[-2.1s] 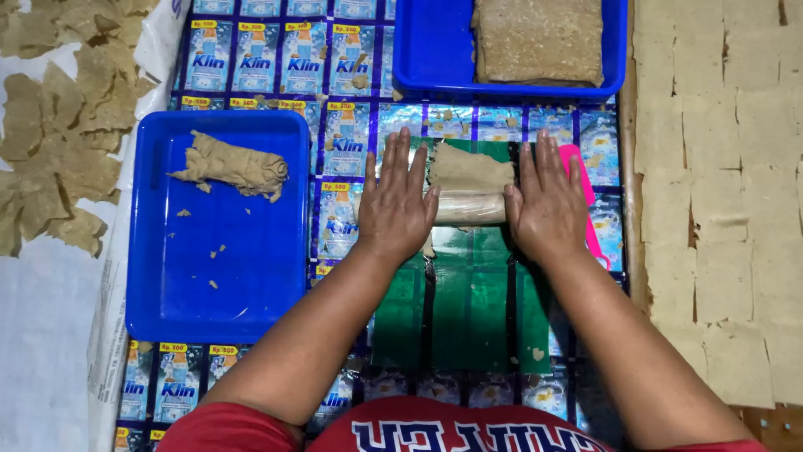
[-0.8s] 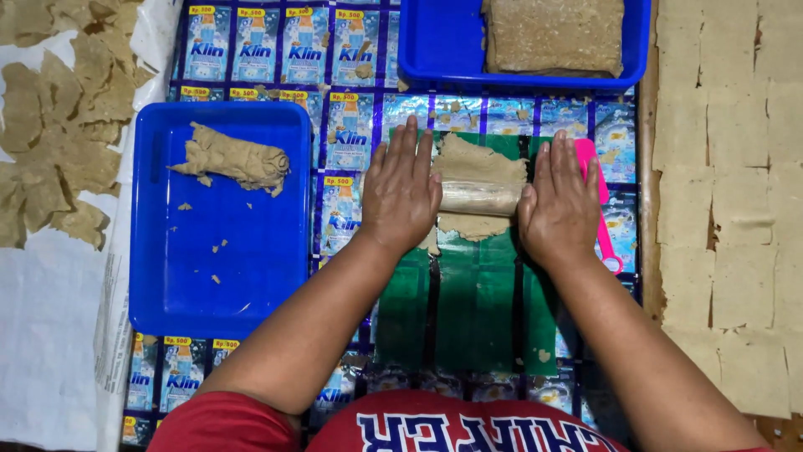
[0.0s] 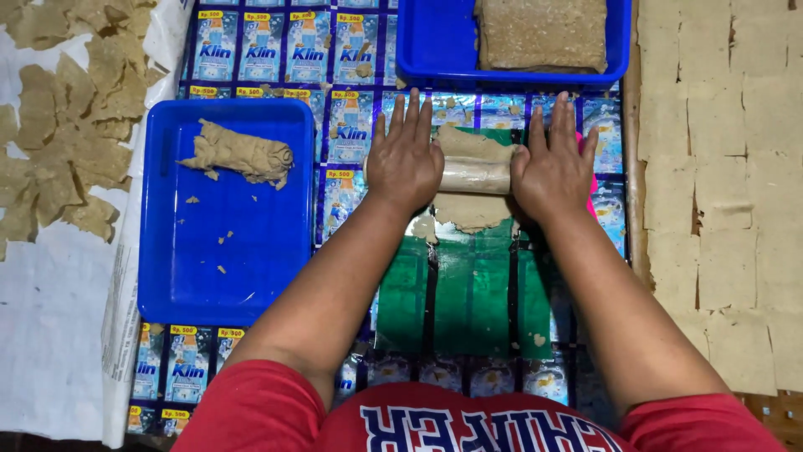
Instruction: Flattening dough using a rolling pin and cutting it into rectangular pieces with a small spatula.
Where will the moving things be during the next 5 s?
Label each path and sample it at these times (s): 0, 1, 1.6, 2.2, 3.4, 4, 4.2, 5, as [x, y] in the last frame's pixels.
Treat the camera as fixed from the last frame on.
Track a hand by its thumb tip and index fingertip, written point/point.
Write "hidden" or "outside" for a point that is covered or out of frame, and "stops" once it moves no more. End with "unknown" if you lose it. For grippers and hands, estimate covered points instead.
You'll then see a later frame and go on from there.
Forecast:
wooden rolling pin: [474, 176] [470, 237] [463, 200] [458, 210] [467, 170] [461, 216] [461, 232] [495, 211]
left hand: [435, 141]/[426, 99] [421, 247]/[421, 209] [423, 169]/[415, 124] [415, 192]/[409, 153] [420, 114]/[404, 66] [422, 216]/[413, 173] [427, 212]/[429, 167] [500, 180]/[495, 141]
right hand: [522, 150]/[542, 109] [507, 248]/[531, 224] [515, 148]/[543, 110] [502, 175]/[514, 134] [497, 102]/[530, 56] [490, 219]/[517, 170] [489, 266]/[499, 217] [532, 250]/[552, 214]

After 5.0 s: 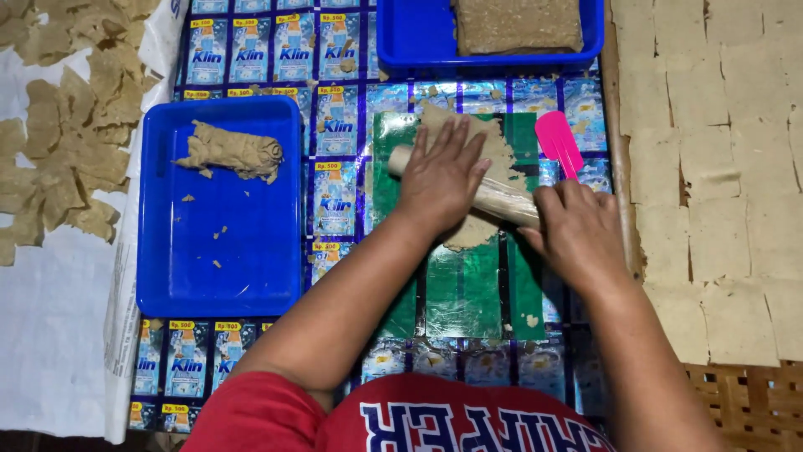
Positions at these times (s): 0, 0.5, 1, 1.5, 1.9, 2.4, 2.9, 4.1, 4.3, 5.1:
wooden rolling pin: [484, 195] [442, 202] [445, 232] [437, 177] [441, 203] [440, 207] [412, 200] [331, 165] stops
pink plastic spatula: [567, 161] [567, 161] [567, 161] [567, 161] [567, 161] [567, 161] [551, 178] [553, 188] [540, 186] [462, 186]
left hand: [486, 163]/[478, 127] [398, 175]/[388, 135] [399, 228]/[382, 183] [393, 136]/[372, 92] [406, 190]/[389, 147] [404, 204]/[388, 160] [387, 255]/[358, 227] [358, 230]/[322, 199] stops
right hand: [523, 230]/[540, 192] [474, 184]/[495, 139] [471, 252]/[508, 201] [465, 135]/[496, 86] [471, 198]/[507, 151] [470, 206]/[501, 158] [546, 165]/[562, 141] [516, 186]/[518, 178] [503, 185]/[509, 181] [437, 189]/[438, 183]

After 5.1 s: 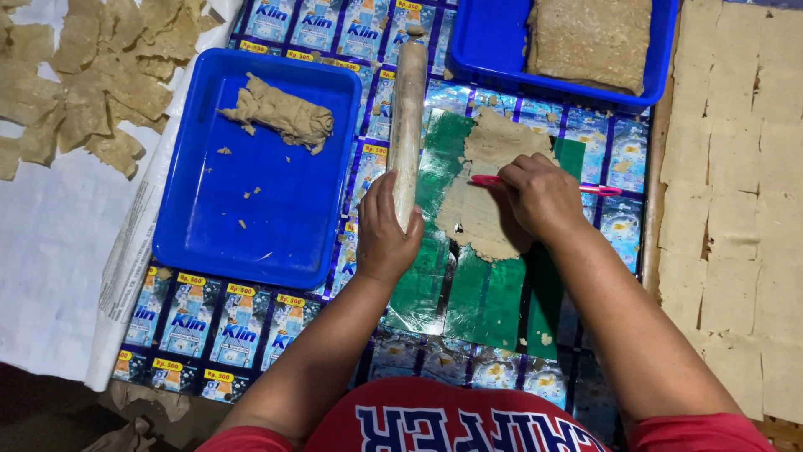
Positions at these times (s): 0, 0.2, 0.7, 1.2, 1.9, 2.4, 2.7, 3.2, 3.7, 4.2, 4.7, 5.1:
pink plastic spatula: [542, 186] [541, 197] [545, 298] [542, 286] [485, 278] [466, 283] [470, 259] [479, 285] [624, 265] [588, 250] [535, 234] [576, 292]
right hand: [502, 186]/[505, 182] [515, 184]/[521, 175] [545, 263]/[562, 263] [542, 247]/[561, 248] [486, 249]/[505, 243] [466, 254]/[485, 249] [471, 230]/[490, 222] [475, 255]/[492, 251] [607, 264]/[603, 255] [571, 249]/[569, 242] [508, 236]/[520, 235] [572, 274]/[576, 285]

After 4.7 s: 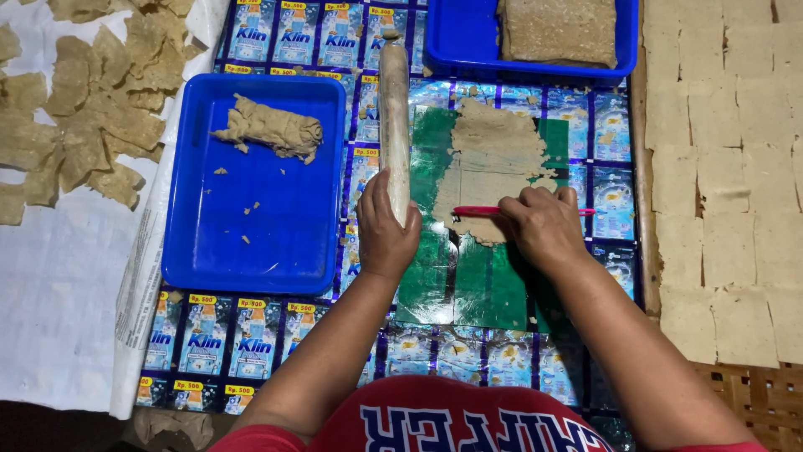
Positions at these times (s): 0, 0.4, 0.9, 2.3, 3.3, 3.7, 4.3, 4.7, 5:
pink plastic spatula: [519, 211] [568, 264] [491, 264] [531, 229] [542, 230] stops
rectangular dough piece: [493, 191] [493, 191] [493, 191] [504, 193] [453, 169] [531, 245] outside outside outside
left hand: [412, 204]/[384, 170] [412, 204]/[385, 168] [412, 204]/[384, 170] [472, 172]/[481, 166] [406, 120]/[445, 152] [490, 179]/[519, 216] [544, 273]/[548, 264] stops
right hand: [495, 218]/[507, 216] [562, 248]/[568, 260] [492, 280]/[486, 235] [525, 225]/[532, 225] [530, 229]/[535, 209] [584, 240]/[558, 230] outside outside outside

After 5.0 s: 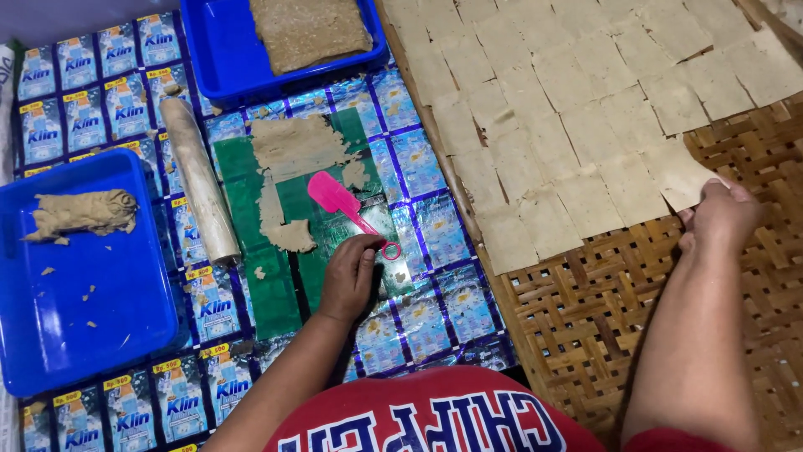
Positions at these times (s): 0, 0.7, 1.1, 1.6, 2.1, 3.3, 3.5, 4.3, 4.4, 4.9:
wooden rolling pin: [199, 178] [199, 178] [199, 178] [199, 178] [199, 178] [199, 178] [199, 178] [268, 173] [263, 167] [299, 165]
pink plastic spatula: [351, 212] [345, 210] [371, 238] [327, 240] [351, 170] [380, 177] [384, 182] [377, 260] stops
flattened sheet of dough: [299, 148] [299, 148] [299, 148] [299, 148] [298, 142] [323, 170] stops
rectangular dough piece: [680, 173] [586, 200] [586, 200] [586, 200] [586, 200] [586, 200] [586, 200] [586, 200] [586, 200] hidden
left hand: [371, 248]/[379, 239] [360, 269]/[358, 259] [305, 274]/[270, 246] [298, 275]/[263, 247] [303, 269]/[281, 234] [308, 179]/[300, 138] [333, 187]/[314, 150] [247, 237]/[222, 192] [260, 212]/[240, 168] [249, 160]/[252, 171]
right hand: [719, 188]/[716, 181] [346, 224]/[348, 204] [376, 245]/[371, 226] [332, 250]/[304, 231] [345, 169]/[350, 153] [369, 187]/[349, 166] [381, 193]/[355, 171] [317, 145]/[313, 124] [304, 130]/[309, 118] [322, 125]/[339, 132]

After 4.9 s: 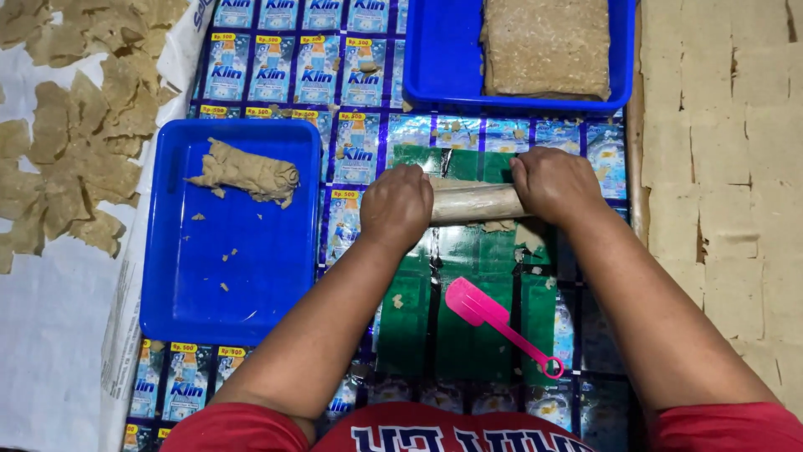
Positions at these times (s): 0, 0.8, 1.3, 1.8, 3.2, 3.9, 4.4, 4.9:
wooden rolling pin: [477, 203] [470, 199] [470, 228] [469, 207] [475, 215] [470, 187] [472, 221] [472, 226]
left hand: [425, 176]/[419, 184] [428, 183]/[418, 143] [432, 228]/[416, 185] [426, 183]/[412, 142] [450, 268]/[443, 228] [451, 217]/[456, 199] [447, 234]/[435, 193] [439, 215]/[424, 173]
right hand: [513, 161]/[524, 171] [504, 174]/[516, 128] [506, 222]/[534, 180] [504, 177]/[532, 133] [514, 229]/[522, 217] [508, 203]/[517, 181] [511, 243]/[519, 198] [508, 221]/[533, 179]

